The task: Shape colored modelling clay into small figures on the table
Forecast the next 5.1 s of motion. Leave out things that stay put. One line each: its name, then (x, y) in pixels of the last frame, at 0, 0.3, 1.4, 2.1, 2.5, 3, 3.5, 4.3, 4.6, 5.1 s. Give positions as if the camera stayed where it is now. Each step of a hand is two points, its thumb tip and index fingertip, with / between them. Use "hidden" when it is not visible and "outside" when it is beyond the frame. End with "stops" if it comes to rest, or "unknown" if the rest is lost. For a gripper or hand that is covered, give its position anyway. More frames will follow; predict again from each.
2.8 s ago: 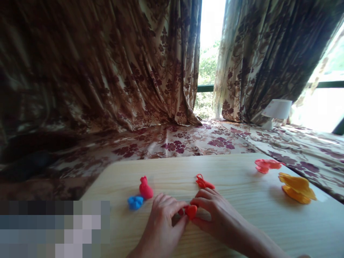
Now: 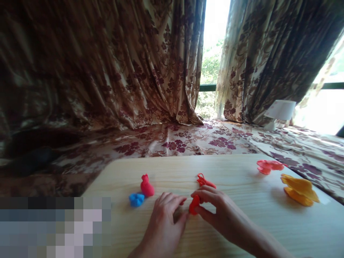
orange-red clay cone: (194, 206) (193, 206) (194, 201) (198, 204) (197, 201) (200, 205) (200, 210) (198, 212) (197, 211) (201, 221)
left hand: (185, 212)/(189, 202) (181, 207)/(187, 201) (190, 213)/(192, 198) (194, 219)/(195, 203) (192, 207)/(197, 217) unknown
right hand: (195, 206)/(191, 208) (195, 209)/(192, 211) (194, 205)/(189, 197) (199, 191)/(197, 204) (197, 200)/(195, 206) (199, 201)/(195, 201) (205, 195)/(198, 196) (201, 193)/(198, 205) (204, 185)/(197, 199) (202, 194)/(200, 211)

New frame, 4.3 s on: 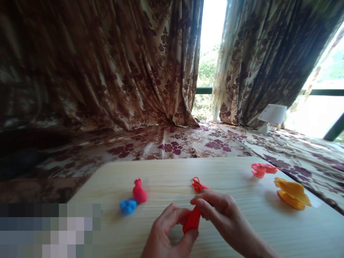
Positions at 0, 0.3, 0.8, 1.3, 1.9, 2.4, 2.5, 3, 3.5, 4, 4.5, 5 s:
orange-red clay cone: (192, 220) (191, 219) (195, 231) (197, 233) (197, 228) (190, 222) (187, 217) (175, 204) (181, 211) (183, 212) (184, 213) (185, 214)
left hand: (196, 226)/(202, 218) (190, 219)/(198, 214) (195, 227)/(207, 238) (196, 232)/(205, 236) (200, 231)/(207, 223) (187, 216)/(197, 212) (185, 214)/(193, 210) (171, 199)/(174, 194) (185, 215)/(186, 214) (182, 216)/(185, 205) (183, 220)/(186, 222) (188, 222)/(187, 214)
right hand: (196, 199)/(193, 212) (199, 191)/(191, 205) (197, 201)/(195, 220) (197, 198)/(193, 218) (194, 200)/(192, 216) (202, 188)/(190, 191) (199, 191)/(189, 192) (192, 202)/(195, 220) (195, 209)/(195, 222) (194, 212)/(188, 217) (193, 214)/(187, 221) (187, 219)/(183, 216)

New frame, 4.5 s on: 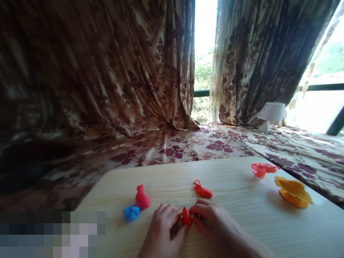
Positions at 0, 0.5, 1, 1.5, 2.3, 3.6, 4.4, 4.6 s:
left hand: (185, 223)/(189, 226) (190, 225)/(190, 218) (188, 226)/(190, 219) (187, 227)/(190, 218) (192, 223)/(193, 211) (183, 223)/(187, 218) stops
right hand: (195, 217)/(190, 225) (189, 222)/(185, 219) (189, 218)/(185, 216) (191, 219)/(188, 224) (196, 209)/(187, 209) (196, 214)/(191, 221) (193, 219)/(190, 231) (192, 220)/(189, 230)

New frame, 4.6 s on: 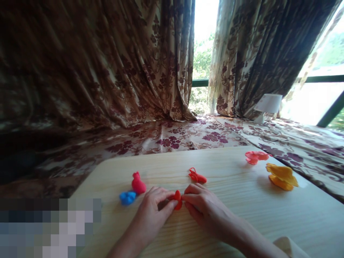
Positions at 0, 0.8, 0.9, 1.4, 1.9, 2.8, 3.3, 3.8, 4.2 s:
orange-red clay cone: (178, 201) (176, 203) (176, 203) (176, 203) (176, 203) (189, 194) stops
orange-red clay lump: (197, 177) (192, 174) (186, 179) (161, 178) (165, 191) (158, 196) (159, 193) (160, 189) (158, 199)
left hand: (176, 201)/(180, 199) (168, 180)/(172, 170) (173, 168)/(176, 159) (159, 155)/(161, 175) (165, 180)/(168, 174) (162, 175)/(159, 200) (156, 174)/(154, 199) (162, 177)/(165, 179) (164, 180)/(170, 181)
right hand: (187, 202)/(183, 211) (195, 177)/(190, 177) (191, 181)/(187, 181) (194, 189)/(185, 177) (199, 191)/(188, 186) (193, 196)/(183, 183) (189, 198)/(184, 175) (197, 181)/(190, 167) (197, 181)/(190, 170)

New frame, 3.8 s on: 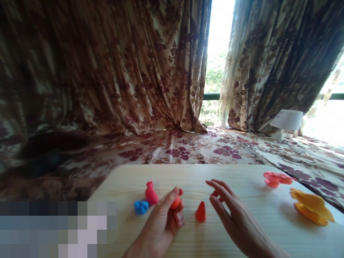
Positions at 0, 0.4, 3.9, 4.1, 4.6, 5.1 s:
orange-red clay lump: (176, 202) (174, 212) hidden hidden hidden (246, 253)

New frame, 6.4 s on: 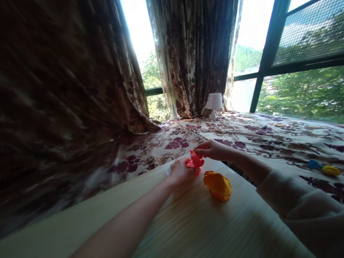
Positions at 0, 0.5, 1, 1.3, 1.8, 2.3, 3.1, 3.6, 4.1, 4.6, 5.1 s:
left hand: (199, 168)/(197, 166) (200, 170)/(197, 169) (201, 172)/(197, 160) (195, 162)/(190, 156) (195, 158)/(192, 158) (193, 161)/(191, 160) outside outside outside outside/(93, 256) outside/(94, 254)
right hand: (194, 153)/(194, 156) (194, 152)/(197, 158) (201, 162)/(197, 154) (198, 161)/(198, 163) (197, 160)/(198, 164) (198, 161)/(199, 164) outside outside outside/(114, 244) (120, 248)/(125, 222) (133, 247)/(136, 216)

